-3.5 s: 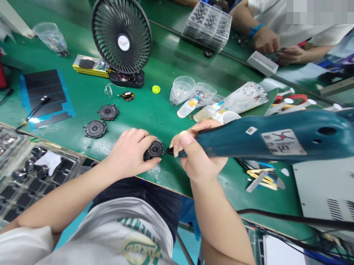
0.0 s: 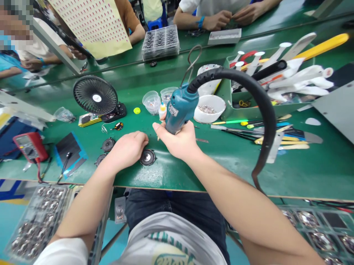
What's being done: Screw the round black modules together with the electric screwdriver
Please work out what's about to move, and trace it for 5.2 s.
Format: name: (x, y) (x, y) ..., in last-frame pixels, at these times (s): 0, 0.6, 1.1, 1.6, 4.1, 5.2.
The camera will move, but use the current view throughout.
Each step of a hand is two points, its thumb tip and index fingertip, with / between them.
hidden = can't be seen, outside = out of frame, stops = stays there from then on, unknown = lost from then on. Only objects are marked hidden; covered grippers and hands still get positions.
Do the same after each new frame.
teal electric screwdriver: (179, 108) (179, 110) (178, 109) (179, 109) (170, 108) (202, 110)
round black module: (100, 160) (100, 160) (100, 160) (100, 160) (100, 160) (149, 159)
left hand: (146, 141)/(146, 144) (139, 155)/(138, 159) (138, 151)/(137, 153) (141, 157)/(139, 161) (44, 141)/(33, 133) (155, 166)/(148, 145)

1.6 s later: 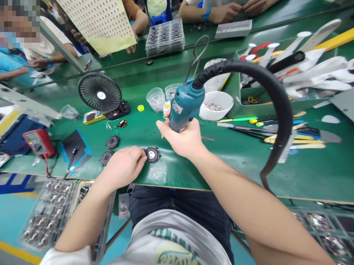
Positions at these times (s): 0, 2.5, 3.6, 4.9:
teal electric screwdriver: (184, 105) (175, 105) (210, 106) (206, 107)
round black module: (107, 158) (107, 158) (154, 157) (149, 155)
left hand: (145, 154)/(143, 159) (52, 137)/(41, 130) (159, 164)/(152, 142) (156, 161)/(146, 141)

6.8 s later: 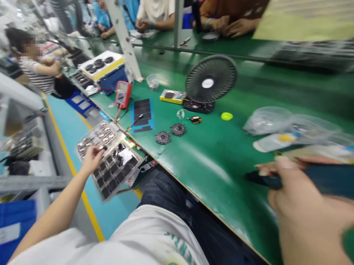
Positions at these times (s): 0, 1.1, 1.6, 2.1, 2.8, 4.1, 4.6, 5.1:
teal electric screwdriver: (310, 180) outside outside outside outside (233, 152) (228, 152) (323, 150)
round black module with silver rim: (102, 149) (220, 193) (220, 195) (217, 192) (237, 193) outside outside (242, 245)
left hand: (107, 146)/(104, 145) (229, 197)/(220, 184) (233, 199)/(223, 187) (230, 198)/(222, 186) (255, 205)/(249, 184) outside outside (232, 250)/(261, 237)
right hand: (267, 153)/(302, 162) (277, 158)/(300, 163) (275, 159)/(300, 162) (277, 160)/(302, 162) (277, 159)/(301, 164) (272, 166)/(261, 152) (261, 166)/(249, 153) (310, 169)/(331, 158)

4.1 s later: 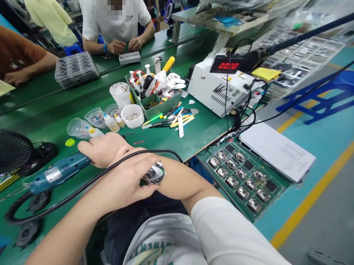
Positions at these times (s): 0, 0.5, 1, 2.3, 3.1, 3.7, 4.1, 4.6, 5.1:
teal electric screwdriver: (61, 170) (62, 172) (89, 125) (83, 134) (73, 142) (74, 146) (63, 145) (63, 146) (54, 152)
round black module with silver rim: (154, 173) (155, 174) (119, 203) (101, 187) stops
left hand: (155, 180)/(162, 164) (155, 181)/(163, 165) (122, 211)/(118, 186) (108, 197)/(92, 174) stops
right hand: (91, 149)/(83, 147) (92, 152)/(83, 152) (98, 134)/(97, 124) (55, 168)/(76, 153) (52, 175)/(68, 160) (57, 180)/(68, 169) (49, 176)/(66, 160) (49, 177)/(65, 160) (38, 193)/(58, 178)

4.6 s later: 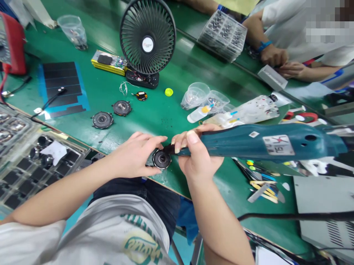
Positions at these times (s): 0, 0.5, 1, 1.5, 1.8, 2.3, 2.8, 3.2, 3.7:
teal electric screwdriver: (263, 142) (233, 127) (252, 140) (284, 151) (277, 151) (271, 150) (266, 151) (279, 157) (270, 154)
round black module with silver rim: (161, 159) (161, 158) (162, 159) (158, 153) stops
left hand: (159, 169)/(165, 140) (159, 168)/(165, 142) (159, 169)/(166, 141) (159, 163)/(157, 145) (160, 163)/(157, 147) (161, 163)/(157, 147) (161, 164)/(157, 147) (164, 167)/(150, 148) (159, 161)/(158, 147)
right hand: (185, 131)/(199, 129) (162, 130)/(175, 132) (171, 132)/(183, 134) (197, 132)/(212, 132) (193, 134)/(207, 133) (188, 136)/(205, 134) (182, 138)/(194, 138) (189, 136)/(203, 140) (185, 141)/(198, 138)

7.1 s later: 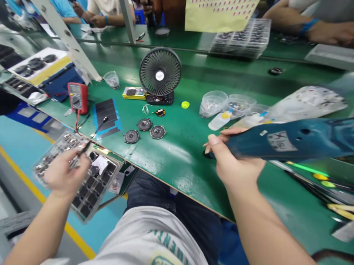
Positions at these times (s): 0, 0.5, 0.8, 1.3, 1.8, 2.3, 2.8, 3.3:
teal electric screwdriver: (277, 141) (284, 145) (288, 149) (291, 150) (287, 147) (283, 145) (314, 158) (306, 155)
round black module with silver rim: (84, 149) (173, 167) (175, 168) (175, 169) (175, 169) (187, 168) stops
left hand: (86, 153)/(82, 150) (178, 181)/(175, 166) (178, 177)/(173, 165) (179, 179)/(181, 165) (178, 182)/(178, 161) (187, 159)/(183, 152) (190, 181)/(187, 160) (191, 182)/(186, 160)
right hand: (206, 135)/(222, 134) (209, 137)/(225, 135) (209, 139)/(222, 137) (209, 138)/(222, 136) (209, 135)/(223, 137) (213, 136)/(228, 134) (210, 142)/(226, 141) (207, 144)/(221, 140)

